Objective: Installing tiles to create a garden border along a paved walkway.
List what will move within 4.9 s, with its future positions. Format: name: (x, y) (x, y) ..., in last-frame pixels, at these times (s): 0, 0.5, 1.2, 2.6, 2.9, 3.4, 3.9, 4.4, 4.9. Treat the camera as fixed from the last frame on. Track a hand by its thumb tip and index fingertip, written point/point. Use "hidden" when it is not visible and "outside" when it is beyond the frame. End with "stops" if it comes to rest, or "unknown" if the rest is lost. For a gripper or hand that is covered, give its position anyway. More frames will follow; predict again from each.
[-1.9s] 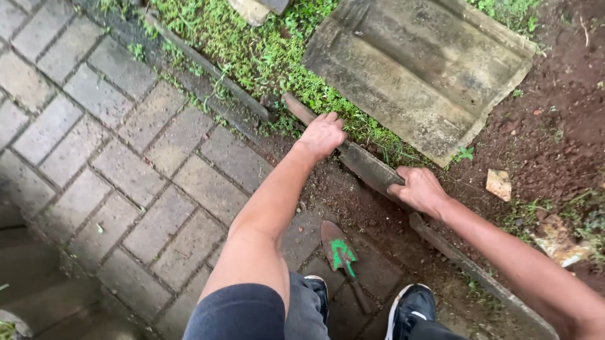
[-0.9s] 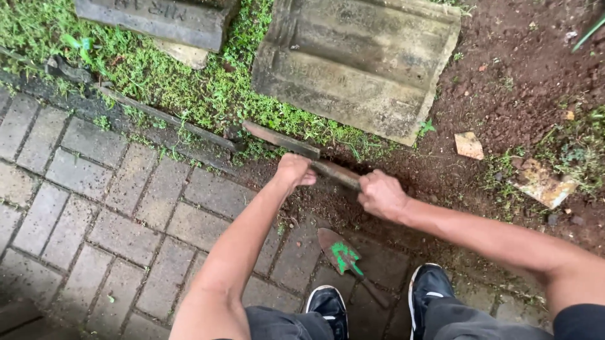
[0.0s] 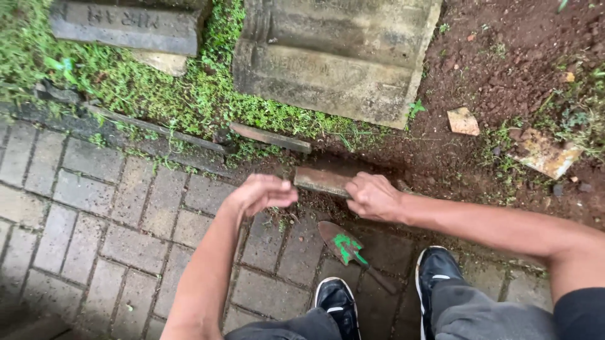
grey-brown broken roof tile piece: (331, 182) (343, 182) (355, 160) (347, 157) (347, 156) (350, 158) (330, 200) (317, 186) (340, 166)
left hand: (291, 186)/(293, 186) (354, 236)/(345, 221) (330, 159)/(345, 145) (314, 158)/(329, 143) (315, 159)/(328, 142) (317, 158)/(329, 147) (323, 206)/(313, 207) (333, 186)/(333, 194) (289, 172)/(283, 175)
right hand: (354, 198)/(358, 192) (340, 209)/(339, 210) (385, 164)/(387, 157) (379, 173)/(371, 163) (379, 175)/(369, 158) (378, 166)/(372, 158) (347, 184)/(340, 169) (359, 225)/(349, 195) (387, 178)/(386, 174)

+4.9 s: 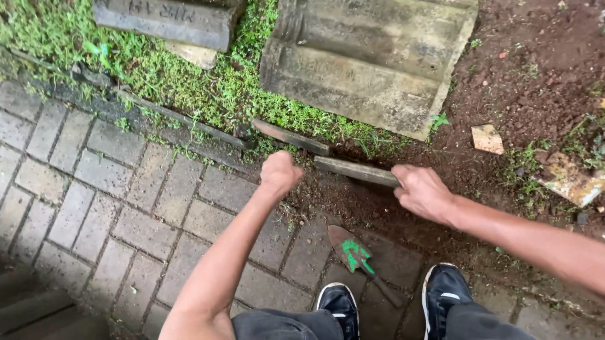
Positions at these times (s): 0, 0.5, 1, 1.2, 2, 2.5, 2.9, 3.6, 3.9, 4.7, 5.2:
grey-brown broken roof tile piece: (357, 172) (364, 170) (356, 168) (362, 170) (386, 158) (373, 167) (376, 171) (371, 179) (373, 175) (369, 171) (369, 171)
small pale orange tile shard: (487, 139) (487, 139) (487, 139) (487, 139) (487, 139) (487, 139) (458, 160) (400, 204) (352, 180) (349, 173) (356, 180)
left hand: (305, 173)/(298, 176) (327, 161)/(323, 162) (327, 158)/(324, 149) (336, 159)/(328, 150) (384, 147)/(383, 114) (387, 129)/(387, 99) (316, 116)/(305, 94) (367, 149)/(368, 123) (363, 140)/(369, 118) (340, 181)/(341, 172) (351, 177)/(352, 175)
right hand: (405, 189)/(404, 185) (408, 192)/(417, 192) (396, 187)/(400, 180) (387, 195)/(400, 183) (385, 184)/(392, 152) (377, 179)/(384, 159) (473, 147)/(487, 129) (418, 204)/(401, 198) (361, 191)/(359, 183) (364, 185)/(362, 176) (361, 193)/(367, 196)

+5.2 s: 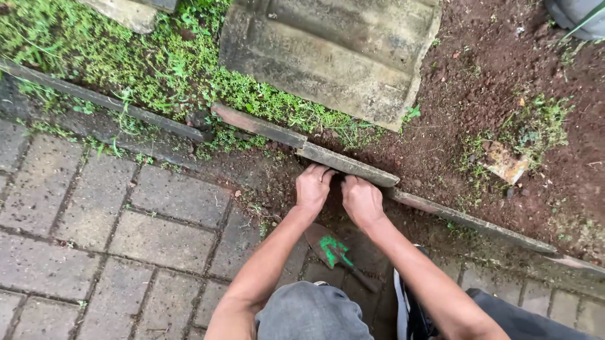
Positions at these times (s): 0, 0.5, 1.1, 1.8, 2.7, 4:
green rusty hand trowel: (334, 251) (348, 236) (339, 208) (333, 230) (337, 210) (334, 240)
small pale orange tile shard: (337, 175) (330, 173) (428, 130) stops
left hand: (330, 171)/(329, 169) (324, 167)/(318, 167) (319, 157)/(303, 156) (317, 155)/(304, 156) (315, 158)/(305, 145) (317, 156)/(304, 145)
right hand: (343, 188)/(348, 191) (357, 252)/(360, 244) (356, 221)/(356, 209) (345, 234)/(352, 220) (332, 233)/(335, 214) (389, 185)/(386, 181)

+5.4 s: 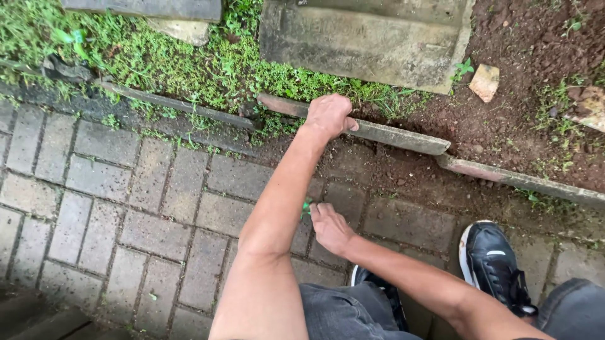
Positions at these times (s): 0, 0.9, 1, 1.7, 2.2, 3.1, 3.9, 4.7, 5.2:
green rusty hand trowel: (307, 206) (345, 212) (335, 228) stops
left hand: (355, 128)/(341, 117) (356, 130)/(341, 118) (355, 129)/(341, 117) (356, 127)/(338, 119) (355, 127)/(339, 118) (356, 128)/(339, 118) (352, 127)/(351, 115) (374, 132)/(382, 125) (378, 131)/(379, 128)
right hand: (322, 224)/(316, 206) (362, 224)/(365, 218) (342, 199)/(351, 179) (358, 151)/(365, 144) (351, 189)/(352, 175) (375, 212)/(375, 180) (355, 177)/(363, 148) (401, 179)/(409, 166) (397, 92)/(416, 66)

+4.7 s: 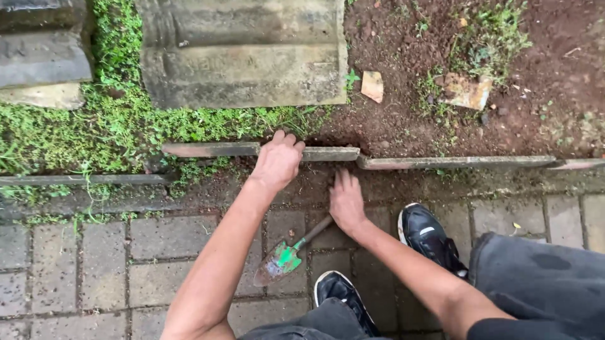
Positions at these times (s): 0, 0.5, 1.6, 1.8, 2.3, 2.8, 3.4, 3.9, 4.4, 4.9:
green rusty hand trowel: (287, 257) (287, 257) (305, 221) (337, 195) (350, 214) (344, 188) (327, 215) (300, 213) (303, 211) (396, 244)
small green weed sprig: hidden hidden hidden hidden (457, 177) (457, 177) (457, 177) (440, 176) (503, 48) (430, 35)
left hand: (293, 160)/(298, 151) (296, 157)/(297, 154) (298, 156)/(292, 136) (301, 154)/(291, 136) (312, 151)/(303, 138) (366, 210)/(366, 203) (321, 229)/(324, 223) (312, 207)/(311, 202) (325, 206)/(323, 201) (396, 244)/(398, 237)
right hand: (334, 193)/(337, 179) (300, 120)/(309, 93) (350, 235)/(343, 223) (367, 217)/(375, 212) (380, 228)/(392, 225) (404, 190)/(413, 186) (371, 192)/(372, 187) (434, 178)/(439, 172) (562, 130)/(564, 125) (407, 252)/(409, 246)

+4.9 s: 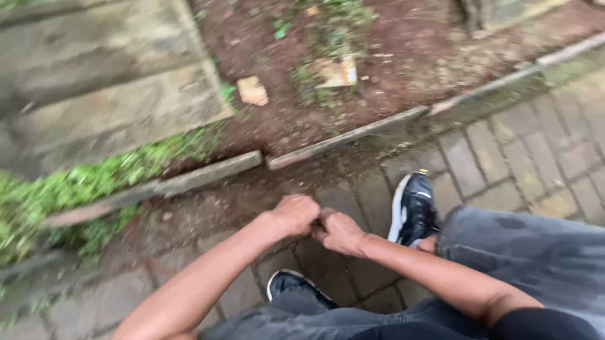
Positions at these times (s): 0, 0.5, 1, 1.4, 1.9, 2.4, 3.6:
green rusty hand trowel: (317, 225) (292, 218) (262, 189) (291, 200) (268, 201) (253, 203) (231, 201)
left hand: (308, 227)/(309, 221) (254, 272)/(251, 276) (246, 257)/(239, 248) (224, 189)/(213, 191) (196, 201)/(195, 199) (208, 211)/(209, 213) (235, 247)/(228, 239)
right hand: (320, 231)/(322, 224) (311, 221)/(319, 215) (287, 192)/(291, 180) (311, 212)/(320, 207) (285, 211)/(291, 204) (268, 211)/(268, 197) (253, 209)/(251, 195)

